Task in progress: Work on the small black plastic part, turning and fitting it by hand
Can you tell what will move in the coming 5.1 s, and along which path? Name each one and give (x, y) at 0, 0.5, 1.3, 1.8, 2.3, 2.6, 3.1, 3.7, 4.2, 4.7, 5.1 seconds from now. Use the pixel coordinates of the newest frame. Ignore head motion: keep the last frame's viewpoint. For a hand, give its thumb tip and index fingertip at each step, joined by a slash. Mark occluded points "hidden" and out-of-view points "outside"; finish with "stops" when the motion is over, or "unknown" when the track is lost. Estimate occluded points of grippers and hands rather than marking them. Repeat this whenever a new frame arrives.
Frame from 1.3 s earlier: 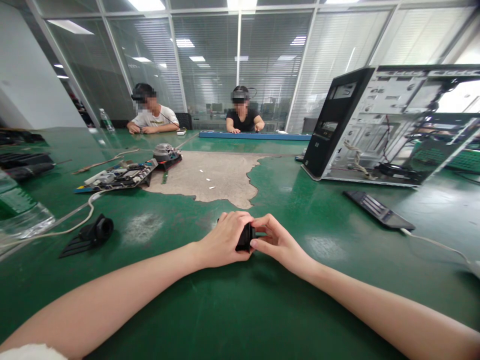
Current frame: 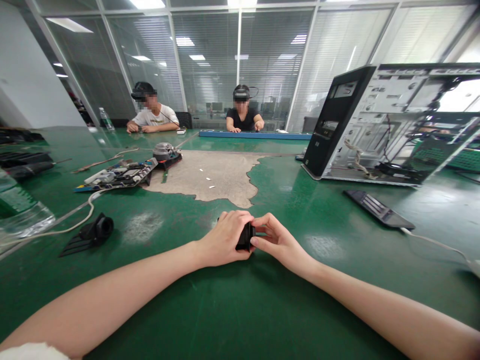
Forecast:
right hand: (254, 240)/(257, 230) (253, 245)/(256, 230) (262, 231)/(256, 226) (258, 233)/(254, 223) (257, 233)/(251, 225) (254, 251)/(249, 225) (252, 246)/(255, 232) (254, 243)/(256, 235) (254, 250)/(253, 235) (254, 247)/(254, 233) (255, 242)/(254, 232)

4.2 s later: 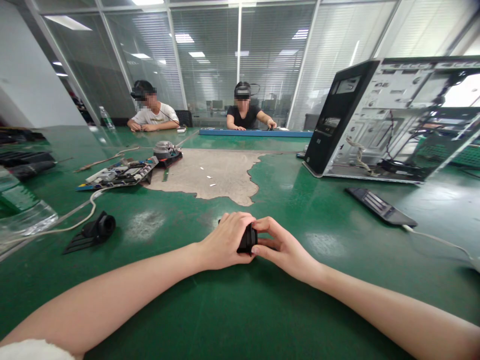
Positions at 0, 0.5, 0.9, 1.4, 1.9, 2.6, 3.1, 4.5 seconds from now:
left hand: (253, 253)/(258, 223) (254, 253)/(258, 225) (255, 250)/(258, 222) (258, 255)/(259, 218) (259, 265)/(255, 218) (251, 250)/(253, 220) stops
right hand: (255, 247)/(254, 232) (256, 244)/(255, 231) (256, 239)/(256, 230) (256, 242)/(254, 230) (256, 241)/(255, 227) (255, 242)/(256, 228) (255, 237)/(256, 227) (256, 245)/(255, 230)

